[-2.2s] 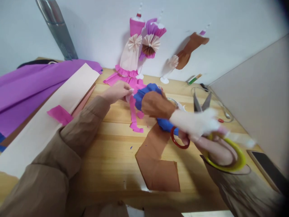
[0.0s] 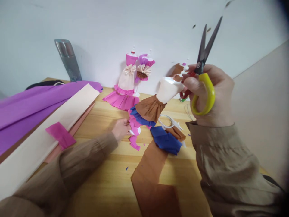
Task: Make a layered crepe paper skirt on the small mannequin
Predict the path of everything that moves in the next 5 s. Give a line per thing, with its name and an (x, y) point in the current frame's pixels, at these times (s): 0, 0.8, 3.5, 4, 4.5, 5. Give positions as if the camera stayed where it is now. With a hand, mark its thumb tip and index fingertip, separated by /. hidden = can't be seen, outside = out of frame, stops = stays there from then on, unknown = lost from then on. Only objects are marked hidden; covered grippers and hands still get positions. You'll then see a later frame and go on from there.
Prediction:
scissors with yellow and red handles: (200, 74) (181, 81) (162, 139) (159, 143) (154, 142) (162, 148)
narrow pink crepe paper trimming: (134, 136) (133, 128) (134, 132) stops
left hand: (136, 125)/(137, 124) (134, 118)/(134, 120) (137, 125)/(139, 125) (137, 126)/(138, 127) (139, 127)/(140, 128) (137, 129)/(143, 127)
right hand: (182, 80)/(188, 71) (166, 88)/(172, 81) (156, 144)/(159, 143) (152, 146)/(163, 146) (145, 146)/(158, 146) (153, 153)/(166, 155)

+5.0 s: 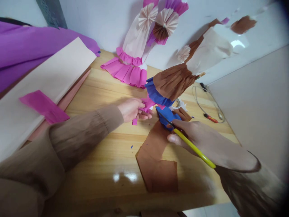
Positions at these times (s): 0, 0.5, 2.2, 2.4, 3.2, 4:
scissors with yellow and red handles: (175, 130) (176, 131) (179, 132) (171, 126) (159, 115) (183, 127)
narrow pink crepe paper trimming: (140, 112) (142, 113) (144, 109) (144, 110) (145, 112) (152, 129)
left hand: (144, 107)/(152, 105) (150, 105)/(152, 104) (144, 109)/(149, 109) (145, 108)/(148, 109) (144, 112)/(147, 113) (150, 127)/(154, 130)
right hand: (165, 135)/(177, 136) (166, 136)/(178, 137) (170, 136)/(170, 134) (162, 130)/(165, 130) (149, 119)/(157, 124) (177, 133)/(176, 134)

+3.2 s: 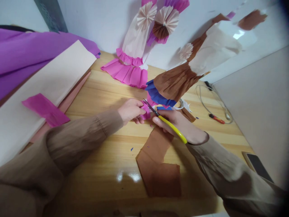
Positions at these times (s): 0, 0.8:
scissors with yellow and red handles: (159, 116) (185, 128)
narrow pink crepe paper trimming: (145, 113) (151, 131)
left hand: (144, 113)/(147, 114) (149, 129)/(153, 132)
right hand: (149, 120)/(158, 125) (178, 135)/(178, 136)

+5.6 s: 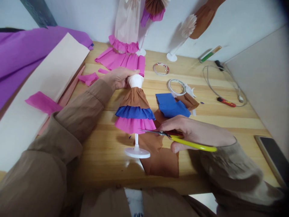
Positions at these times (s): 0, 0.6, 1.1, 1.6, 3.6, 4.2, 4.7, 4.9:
left hand: (138, 72)/(141, 72) (143, 73)/(144, 73) (141, 73)/(144, 74) (144, 76)/(145, 73) (139, 73)/(144, 70) (143, 74)/(144, 74) (144, 76)/(142, 78) (143, 76)/(142, 77)
right hand: (171, 157)/(173, 142) (167, 158)/(176, 144) (167, 156)/(174, 146) (168, 156)/(169, 147) (171, 161)/(170, 147) (167, 160)/(176, 145) (171, 165)/(170, 147) (173, 166)/(170, 149)

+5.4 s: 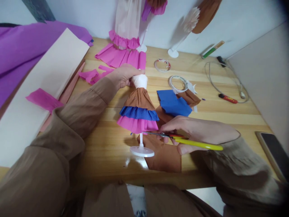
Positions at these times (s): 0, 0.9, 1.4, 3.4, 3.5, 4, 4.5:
scissors with yellow and red handles: (175, 138) (171, 136) (171, 136) (174, 140) (174, 142) (175, 149) (178, 147)
left hand: (146, 72)/(144, 72) (147, 72)/(144, 72) (147, 74)/(144, 72) (148, 73)/(146, 73) (148, 73)/(147, 72) (151, 75)/(147, 73) (146, 72)/(147, 72)
right hand: (178, 161)/(169, 147) (173, 157)/(166, 145) (170, 154)/(170, 146) (171, 156)/(164, 146) (168, 155)/(167, 147) (166, 166)/(155, 144) unknown

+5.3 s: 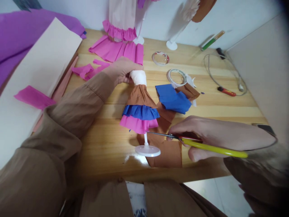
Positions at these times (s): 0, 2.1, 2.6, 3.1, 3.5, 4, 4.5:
small mannequin with brown, blue and pink tiered skirt: (140, 100) (152, 73) (185, 54) (182, 78) (176, 72) (161, 71) hidden
scissors with yellow and red handles: (182, 140) (211, 113) (273, 63) outside outside outside (248, 63)
left hand: (150, 69)/(145, 66) (129, 32)/(129, 35) (146, 44)/(141, 36) (177, 86)/(170, 90) (169, 90)/(163, 88) (163, 88)/(161, 84) unknown
right hand: (184, 163)/(185, 148) (200, 115)/(194, 110) (245, 56)/(250, 57) (266, 22)/(272, 12) outside (260, 69)/(234, 23) (226, 82)/(201, 45)

